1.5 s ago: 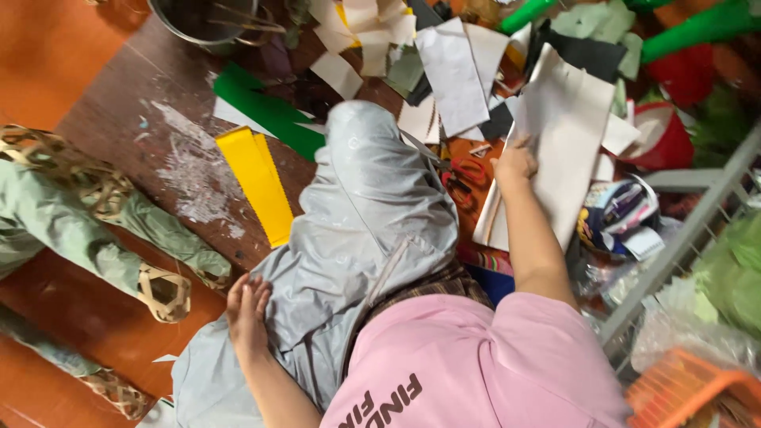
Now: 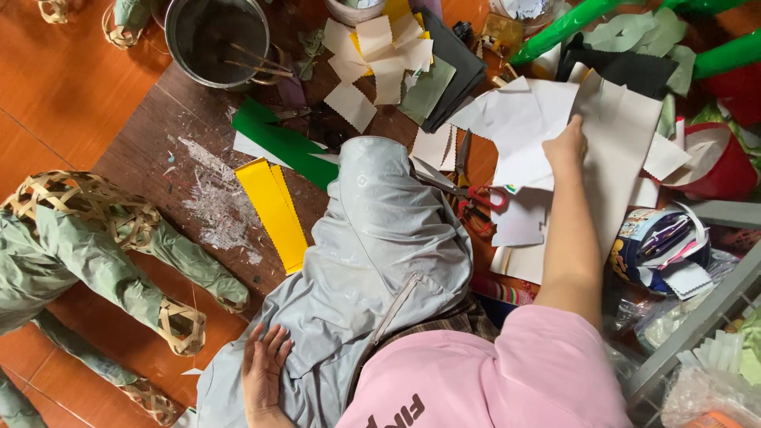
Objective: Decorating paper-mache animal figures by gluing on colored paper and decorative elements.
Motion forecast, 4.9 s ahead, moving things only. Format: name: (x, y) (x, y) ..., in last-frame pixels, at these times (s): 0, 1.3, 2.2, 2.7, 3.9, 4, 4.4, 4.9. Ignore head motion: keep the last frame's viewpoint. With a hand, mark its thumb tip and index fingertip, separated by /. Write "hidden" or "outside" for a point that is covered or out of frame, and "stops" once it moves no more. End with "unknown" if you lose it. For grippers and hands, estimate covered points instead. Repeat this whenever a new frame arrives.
black paper square: (454, 69) (447, 53) (450, 51) (454, 49) (449, 44) (440, 38) (266, 278) (240, 305)
white paper sheets: (523, 128) (525, 111) stops
left hand: (258, 341)/(263, 325) (257, 334)/(259, 321) (260, 333)/(265, 320) (263, 331)/(265, 318) (260, 332)/(264, 318) (260, 331)/(267, 315) (263, 305)/(262, 289) (225, 343)/(226, 323)
right hand: (547, 134)/(564, 117) (456, 52)/(464, 45) (462, 66)/(470, 70) (461, 80)/(473, 79) (482, 46)/(482, 37) (456, 53)/(458, 47) (277, 335)/(257, 329) (259, 276)/(253, 270)

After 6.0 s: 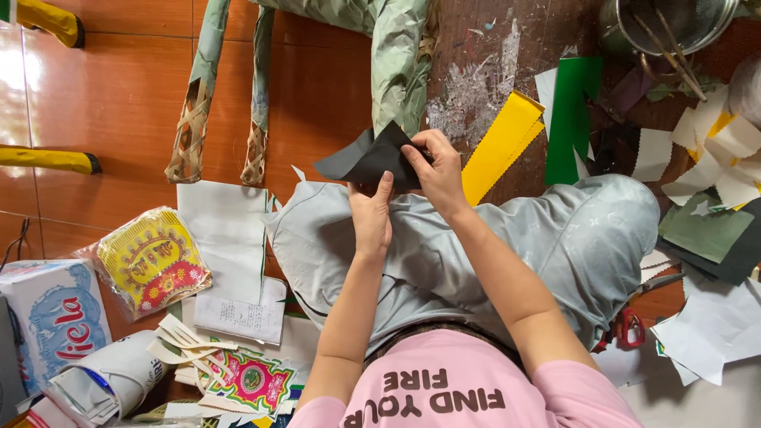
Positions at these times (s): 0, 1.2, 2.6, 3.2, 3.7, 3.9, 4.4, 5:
paper-covered bamboo horse figure: (363, 18) (363, 18) (365, 15) (376, 27) (381, 17) outside outside outside
black paper square: (375, 160) (398, 168) (408, 162) (396, 166) (392, 169) (384, 168) (384, 161) (385, 145)
left hand: (388, 175)/(367, 159) (405, 149)/(358, 106) (408, 135)/(400, 121) (394, 127)/(404, 119) (388, 124)/(408, 129) (379, 120)/(405, 123) (390, 121)/(411, 126) (386, 103)/(412, 140)
right hand: (405, 149)/(411, 148) (409, 141)/(416, 139) (414, 151)/(405, 140) (399, 122)/(435, 94) (385, 103)/(434, 62) (378, 99)/(433, 54) (407, 67)/(462, 29) (497, 182)/(502, 168)

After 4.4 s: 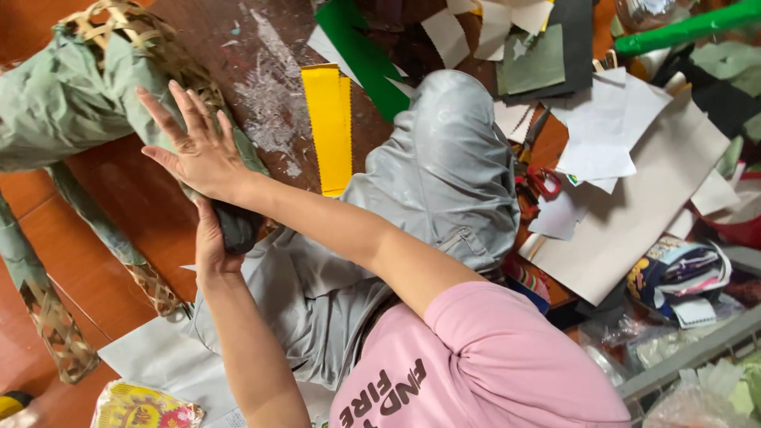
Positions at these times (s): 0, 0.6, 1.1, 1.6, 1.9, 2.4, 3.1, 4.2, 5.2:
paper-covered bamboo horse figure: (65, 107) (72, 100) (72, 107) (73, 109) (71, 108) (64, 115) (63, 142) stops
black paper square: (235, 226) (225, 212) (217, 211) (218, 216) (219, 215) (218, 213) (216, 222) stops
long yellow strip with white back: hidden hidden hidden (499, 117) (500, 105) (613, 59) (374, 151) (425, 237) outside
long white serrated paper strip: hidden hidden hidden hidden hidden hidden hidden (362, 289) (373, 277)
left hand: (193, 201)/(228, 181) (181, 187)/(239, 192) (164, 195)/(223, 182) (173, 194)/(211, 182) (169, 196)/(200, 180) (162, 202)/(201, 185) (319, 297)/(240, 181) (379, 257)/(381, 241) (354, 294)/(357, 283)
right hand: (148, 156)/(148, 97) (333, 166)/(329, 151) (510, 125)/(513, 120) (506, 131)/(515, 104) (508, 105)/(518, 97) (678, 64)/(682, 46) (351, 272)/(313, 287) (410, 231)/(408, 224) outside

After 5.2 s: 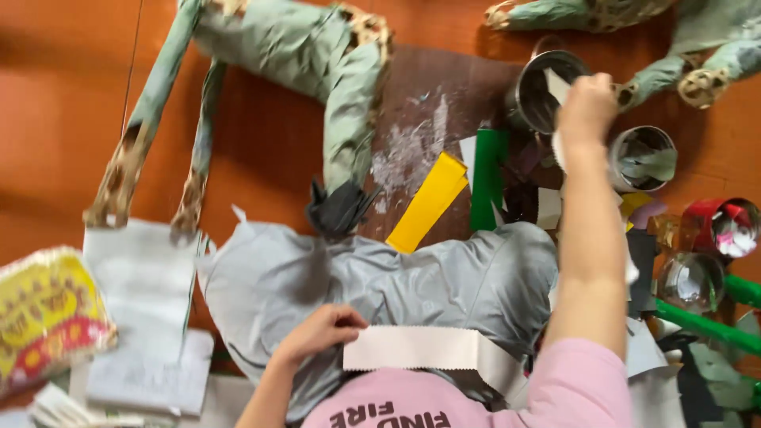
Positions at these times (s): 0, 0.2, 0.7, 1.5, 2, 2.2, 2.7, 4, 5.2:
paper-covered bamboo horse figure: (285, 48) (285, 48) (285, 48) (285, 48) (285, 48) (285, 48) (285, 48) (306, 71) (359, 102)
black paper square: (339, 209) (339, 209) (339, 209) (339, 209) (339, 209) (339, 209) (339, 209) hidden (371, 281)
long yellow strip with white back: (561, 113) (580, 194) (503, 141) (403, 239) (393, 215) (397, 210) (391, 200) (402, 197) (373, 246)
long white serrated paper strip: (434, 351) (429, 345) (392, 340) stops
left hand: (356, 336)/(363, 329) (352, 334)/(359, 328) (330, 255)/(332, 249) (320, 213)/(330, 218) (322, 211)/(327, 211) (317, 211)/(325, 214) (316, 209)/(318, 215) (365, 202)/(361, 193) (316, 235)/(276, 214)
right hand: (579, 94)/(576, 96) (529, 92)/(532, 89) (505, 133)/(499, 110) (353, 241)/(333, 214) (386, 221)/(379, 223) (384, 212)/(383, 207) (378, 203)/(377, 198) (369, 200)/(379, 177) (362, 226)/(347, 231)

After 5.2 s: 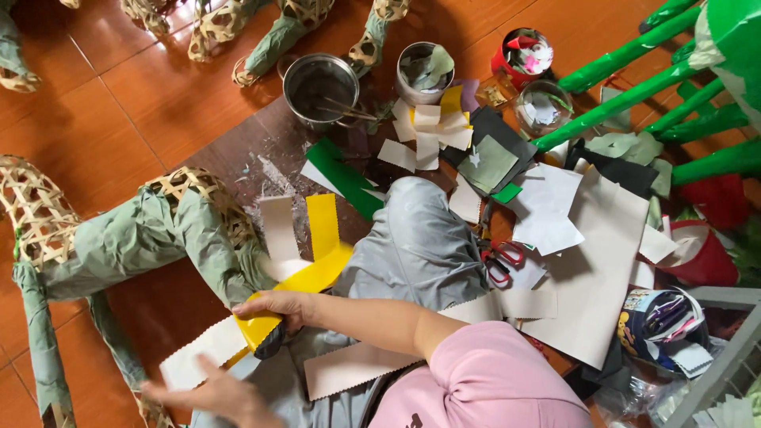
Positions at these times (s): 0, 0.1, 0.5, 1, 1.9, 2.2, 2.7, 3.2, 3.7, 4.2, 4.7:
paper-covered bamboo horse figure: (131, 238) (134, 234) (130, 241) (137, 236) (136, 236) (139, 235) (109, 240) (95, 247) (99, 251) (100, 257) (96, 266)
black paper square: (271, 341) (271, 339) (270, 337) (268, 336) (273, 333) (277, 332) (277, 330) (280, 338) (281, 335) (281, 331) (282, 327)
long yellow strip with white back: (268, 311) (228, 339) (202, 238) (262, 287) (317, 225) (276, 274) (264, 279) (234, 320) (237, 278) (256, 266) (240, 294)
left hand: (201, 356)/(144, 378) (167, 363)/(114, 376) (260, 254)/(254, 229) (250, 295)/(256, 285) (269, 296)/(261, 288) (268, 296)/(262, 287) (258, 304)/(241, 289) (164, 338)/(97, 370) (256, 248)/(219, 217) (244, 283)/(212, 289) (248, 285)/(197, 290)
right hand: (236, 310)/(235, 324) (236, 309)/(238, 312) (255, 323)/(250, 300) (265, 281)/(259, 282) (390, 153)/(403, 139) (288, 272)/(277, 260) (220, 299)/(230, 311) (232, 279)/(228, 309) (254, 275)/(248, 262) (258, 264)/(258, 266) (210, 275)/(227, 281)

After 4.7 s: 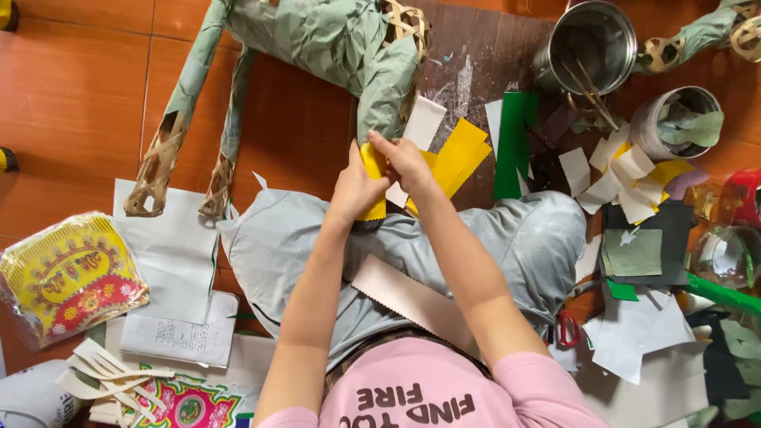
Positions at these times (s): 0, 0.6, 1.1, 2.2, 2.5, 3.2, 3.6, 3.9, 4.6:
long yellow strip with white back: (376, 172) (375, 171) (372, 148) (379, 148) (377, 152) (383, 152) (380, 154) (375, 154) (371, 167)
left hand: (392, 175)/(353, 136) (390, 170)/(333, 123) (415, 102)/(424, 39) (388, 127)/(393, 130) (388, 138)/(390, 139) (383, 138)/(382, 130) (392, 156)/(368, 122) (381, 152)/(348, 116) (390, 179)/(351, 130)
right hand: (371, 135)/(374, 151) (378, 135)/(374, 140) (384, 135)/(399, 120) (378, 172)/(377, 156) (376, 175)/(378, 157) (423, 136)/(415, 134) (422, 148)/(422, 148) (400, 143)/(404, 124) (387, 97)/(368, 98)

